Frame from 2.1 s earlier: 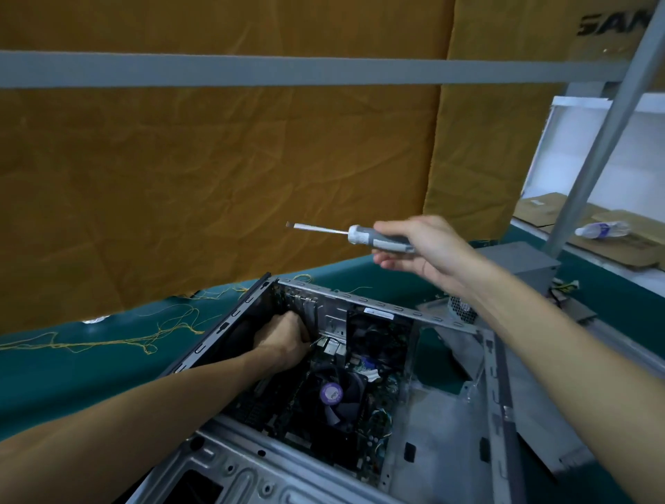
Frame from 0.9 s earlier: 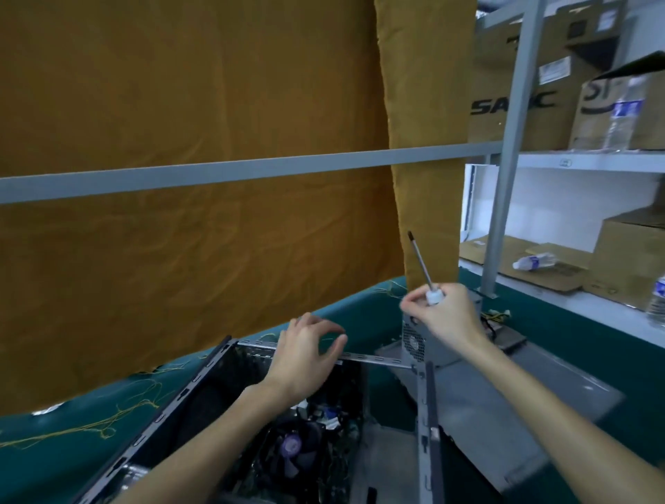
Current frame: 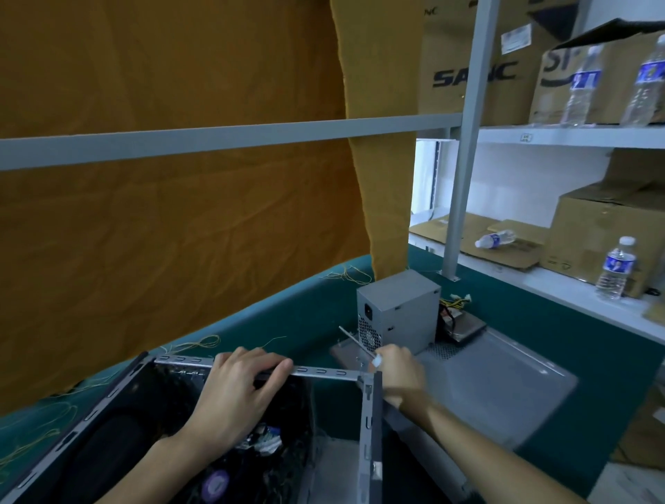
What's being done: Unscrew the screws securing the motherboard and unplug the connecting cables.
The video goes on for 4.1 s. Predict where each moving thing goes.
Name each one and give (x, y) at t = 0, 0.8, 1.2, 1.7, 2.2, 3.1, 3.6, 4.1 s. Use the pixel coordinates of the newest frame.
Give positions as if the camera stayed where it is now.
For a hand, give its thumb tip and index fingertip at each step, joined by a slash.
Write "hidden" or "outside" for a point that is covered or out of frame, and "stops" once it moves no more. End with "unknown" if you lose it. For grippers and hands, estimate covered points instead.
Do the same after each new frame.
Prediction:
gray and white screwdriver: (373, 356) (333, 354) (298, 349) (292, 403) (263, 390) (257, 400) (253, 399) (250, 409)
open metal computer case: (213, 447) outside outside outside stops
left hand: (288, 359)/(293, 369) (259, 373)/(247, 365) (219, 363)/(216, 338) (253, 426)/(263, 416) (257, 425)/(245, 441) (260, 421)/(248, 434) (260, 420)/(256, 425) (246, 443)/(255, 432)
right hand: (377, 364)/(383, 376) (308, 366)/(349, 372) (298, 362)/(309, 334) (282, 403)/(303, 383) (249, 388)/(259, 366) (244, 392)/(254, 376) (244, 382)/(258, 372) (216, 358)/(259, 360)

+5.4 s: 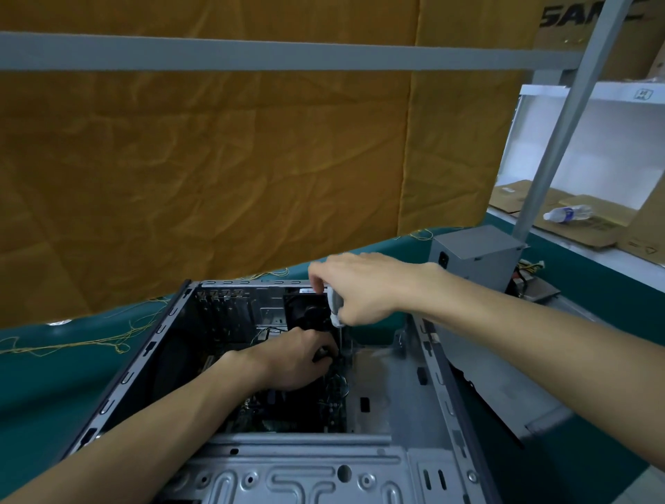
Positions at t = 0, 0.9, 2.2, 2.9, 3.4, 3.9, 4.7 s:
gray and white screwdriver: (337, 317) (344, 317) (352, 321) (356, 320) (356, 316) (361, 318) (362, 323)
right hand: (340, 310)/(324, 290) (328, 298)/(343, 283) (334, 303)/(345, 281) (350, 312)/(353, 295) (361, 315)/(345, 295) (358, 318)/(349, 289) (343, 304)/(367, 286)

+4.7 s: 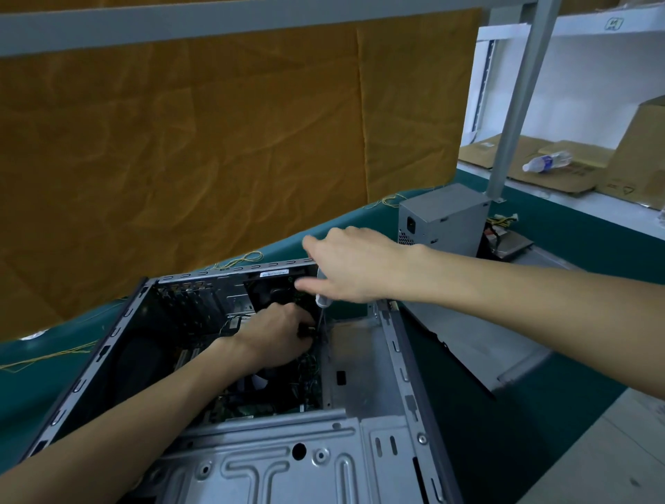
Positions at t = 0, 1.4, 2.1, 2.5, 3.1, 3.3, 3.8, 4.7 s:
gray and white screwdriver: (323, 300) (302, 302) (350, 229) (354, 216) (330, 199) (325, 210) (320, 218) (311, 232)
left hand: (307, 337)/(308, 341) (313, 334)/(301, 318) (308, 332)/(313, 330) (309, 326)/(312, 323) (307, 321)/(310, 318) (312, 321)/(310, 321) (311, 321)/(310, 322) (296, 260)/(304, 272)
right hand: (302, 284)/(325, 261) (288, 294)/(292, 276) (355, 194)/(368, 203) (378, 204)/(373, 215) (350, 196)/(347, 204) (335, 211)/(328, 215) (321, 216)/(324, 219) (302, 250)/(314, 261)

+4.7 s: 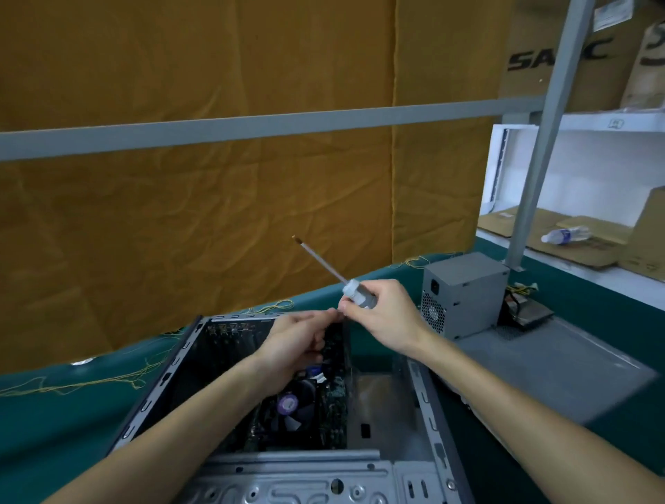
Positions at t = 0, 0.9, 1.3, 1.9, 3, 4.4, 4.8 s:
gray and white screwdriver: (350, 287) (443, 330) (468, 358) (465, 361) hidden (469, 362) (469, 362)
open metal computer case: (291, 424) (291, 424) (291, 424) (284, 421) (259, 483) (267, 437) (258, 449)
green motherboard with cooling fan: (286, 408) (286, 408) (286, 408) (286, 408) (286, 408) (319, 443) (317, 442)
left hand: (334, 310)/(341, 322) (345, 308)/(348, 309) (346, 313)/(346, 307) (344, 317)/(346, 301) (275, 370)/(229, 411) (336, 461)/(337, 379) (369, 408)/(338, 374)
right hand: (341, 302)/(351, 312) (440, 339)/(447, 346) (465, 364)/(476, 361) (461, 359)/(476, 354) (380, 338)/(413, 324) (371, 342)/(380, 320) (363, 347)/(365, 355)

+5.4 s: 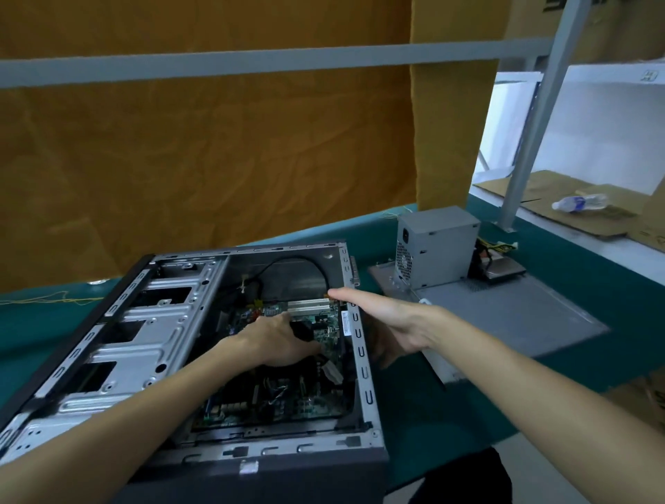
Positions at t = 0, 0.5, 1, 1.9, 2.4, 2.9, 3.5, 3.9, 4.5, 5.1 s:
open metal computer case: (213, 362) (211, 361) (215, 361) (216, 343) stops
left hand: (323, 342)/(286, 312) (324, 340)/(287, 313) (300, 326)/(280, 316) (300, 319)/(300, 291) (329, 357)/(312, 307) (325, 358)/(314, 308) (325, 357)/(316, 305) (326, 354)/(319, 304) (327, 355)/(316, 306) (320, 358)/(310, 312)
right hand: (325, 293)/(342, 302) (326, 294)/(341, 335) (327, 290)/(345, 306) (342, 291)/(356, 307) (344, 292)/(349, 336) (347, 292)/(348, 332) (348, 289)/(350, 307) (347, 287)/(353, 305) (347, 290)/(351, 310) (337, 254)/(370, 216)

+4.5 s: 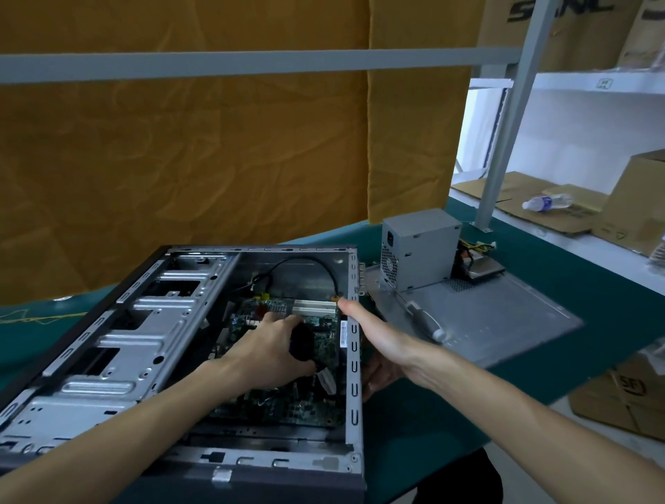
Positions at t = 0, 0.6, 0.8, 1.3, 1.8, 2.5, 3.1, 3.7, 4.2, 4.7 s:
open metal computer case: (206, 361) (206, 361) (210, 366) (211, 375) (223, 361) (231, 366) (234, 361) (232, 360) stops
green motherboard with cooling fan: (270, 371) (268, 371) (266, 372) (282, 379) stops
left hand: (317, 364)/(304, 313) (312, 369)/(298, 321) (303, 369)/(291, 319) (219, 327)/(251, 282) (269, 312)/(274, 308) (313, 356)/(282, 352) (296, 303)/(298, 301) (297, 299)/(297, 300) stops
right hand: (337, 297)/(340, 317) (325, 261)/(356, 221) (301, 258)/(321, 237) (323, 269)/(333, 244) (319, 267)/(340, 252) (318, 265)/(340, 279) (309, 263)/(338, 283) (309, 268)/(334, 277) (301, 253)/(320, 269) (300, 253)/(320, 268)

